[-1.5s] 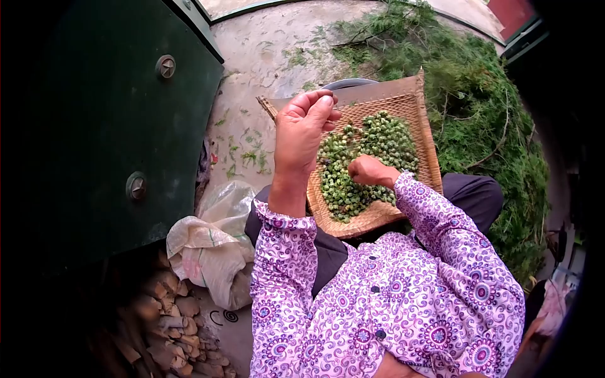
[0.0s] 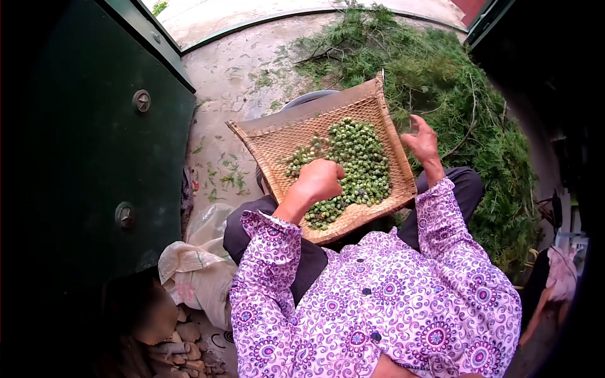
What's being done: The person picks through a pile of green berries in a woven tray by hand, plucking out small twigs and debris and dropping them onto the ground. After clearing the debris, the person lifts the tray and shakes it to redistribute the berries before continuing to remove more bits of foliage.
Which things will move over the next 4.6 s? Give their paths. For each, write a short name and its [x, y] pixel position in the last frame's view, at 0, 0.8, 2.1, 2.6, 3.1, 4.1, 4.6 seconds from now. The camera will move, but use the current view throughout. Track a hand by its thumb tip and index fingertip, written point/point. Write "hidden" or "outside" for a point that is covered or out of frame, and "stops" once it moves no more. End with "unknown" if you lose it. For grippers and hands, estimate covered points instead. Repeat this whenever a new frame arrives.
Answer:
left hand: [337, 187]/[337, 178] [325, 135]/[325, 129] [328, 132]/[327, 129] [328, 134]/[328, 131] [329, 135]/[328, 131] [325, 138]/[321, 133] [332, 141]/[328, 136]
right hand: [405, 130]/[410, 120] [328, 187]/[331, 158] [368, 172]/[366, 170] [371, 170]/[373, 167] [371, 174]/[372, 171] [365, 151]/[367, 149] [378, 175]/[376, 173]

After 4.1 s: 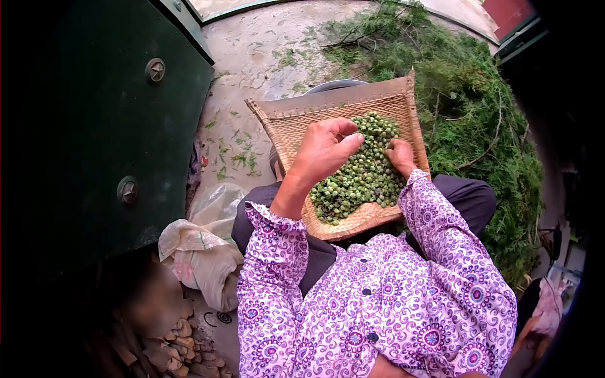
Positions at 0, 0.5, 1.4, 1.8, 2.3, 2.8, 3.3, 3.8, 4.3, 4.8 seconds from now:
left hand: [361, 138]/[355, 129] [367, 141]/[362, 134] [364, 146]/[358, 140] [353, 178]/[347, 172] [411, 189]/[410, 185] [386, 194]/[383, 178] [402, 176]/[400, 179] [394, 143]/[394, 143] [396, 179]/[392, 171] [400, 180]/[398, 177]
right hand: [388, 150]/[391, 148] [398, 177]/[396, 175] [400, 180]/[392, 176] [403, 175]/[401, 174] [422, 190]/[418, 189] [466, 143]/[473, 132] [443, 165]/[442, 146] [427, 187]/[426, 174] [479, 134]/[474, 119] [484, 130]/[477, 118]

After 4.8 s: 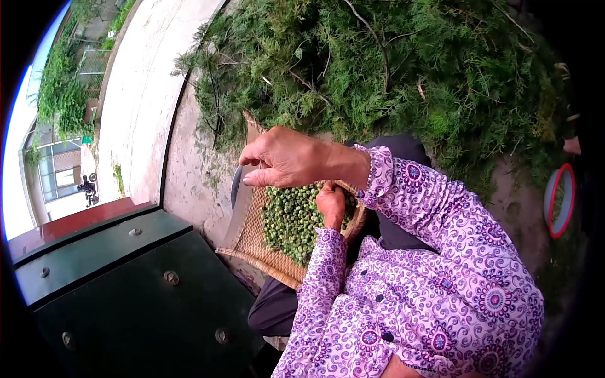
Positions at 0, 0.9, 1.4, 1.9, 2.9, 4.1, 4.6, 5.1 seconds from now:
small green foliage sprig: hidden hidden hidden hidden hidden [257, 230] [233, 280] [220, 283]
left hand: [338, 185]/[336, 182] [289, 179]/[270, 160] [332, 221]/[326, 199] [313, 193]/[313, 186] [328, 197]/[327, 192] [254, 231]/[252, 231] [234, 282]/[231, 280] [222, 285]/[218, 282]
right hand: [250, 181]/[247, 163] [231, 147]/[233, 140] [223, 155]/[226, 150] [217, 165]/[223, 156] [220, 163]/[226, 159] [285, 216]/[277, 213] [314, 196]/[308, 189] [322, 192]/[316, 188]

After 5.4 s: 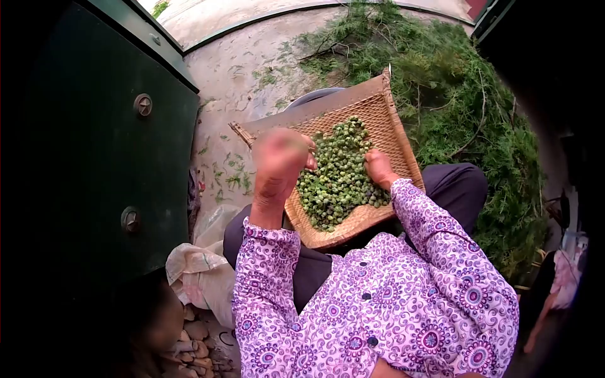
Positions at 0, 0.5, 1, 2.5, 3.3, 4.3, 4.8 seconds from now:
small green foliage sprig: [295, 147] [327, 146] hidden [365, 159] hidden hidden hidden
left hand: [299, 147]/[301, 140] [329, 148]/[329, 144] [357, 167]/[362, 158] [360, 159]/[362, 157] [290, 129]/[287, 122] [292, 134]/[294, 132] [292, 137]/[292, 134]
right hand: [367, 163]/[368, 162] [379, 161]/[380, 162] [359, 154]/[356, 155] [371, 156]/[370, 151] [374, 162]/[373, 154] [376, 170]/[378, 170] [362, 197]/[362, 194]

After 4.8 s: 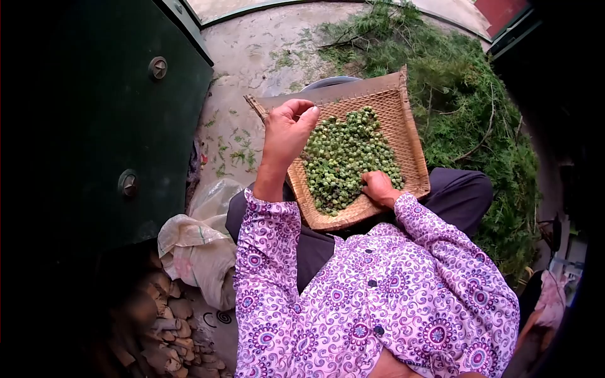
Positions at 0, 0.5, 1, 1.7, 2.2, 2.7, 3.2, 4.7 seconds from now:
left hand: [315, 109]/[314, 108] [317, 112]/[315, 111] [313, 113]/[311, 110] [347, 143]/[346, 140] [329, 146]/[329, 141] [329, 134]/[323, 131] [332, 134]/[325, 130] [327, 156]/[321, 152]
right hand: [367, 186]/[367, 183] [365, 174]/[367, 170] [338, 147]/[333, 143] [348, 145]/[345, 145] [344, 149]/[345, 146] [348, 152]/[347, 149] [343, 151]/[343, 146] [378, 158]/[379, 159]

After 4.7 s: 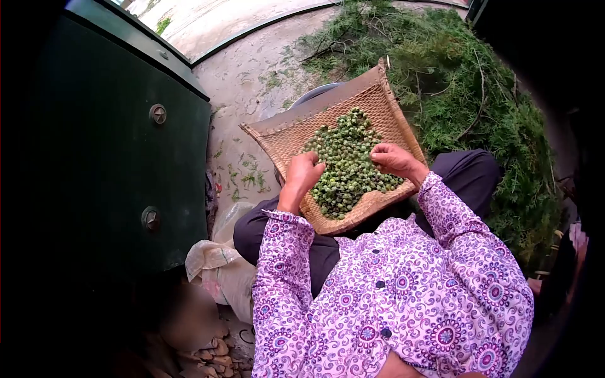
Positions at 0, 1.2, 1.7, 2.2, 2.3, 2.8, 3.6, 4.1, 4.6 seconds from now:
left hand: [323, 165]/[317, 162] [354, 195]/[355, 192] [352, 196]/[350, 195] [359, 170]/[358, 164] [370, 169]/[369, 163] [378, 169]/[379, 163] [334, 199]/[333, 187] [325, 192]/[324, 185] [325, 194]/[325, 183]
right hand: [372, 155]/[373, 156] [392, 166]/[391, 153] [371, 175]/[367, 176] [372, 165]/[367, 166] [374, 162]/[368, 166] [373, 159]/[368, 166] [373, 163]/[373, 168] [370, 169]/[369, 174] [375, 168]/[375, 175]

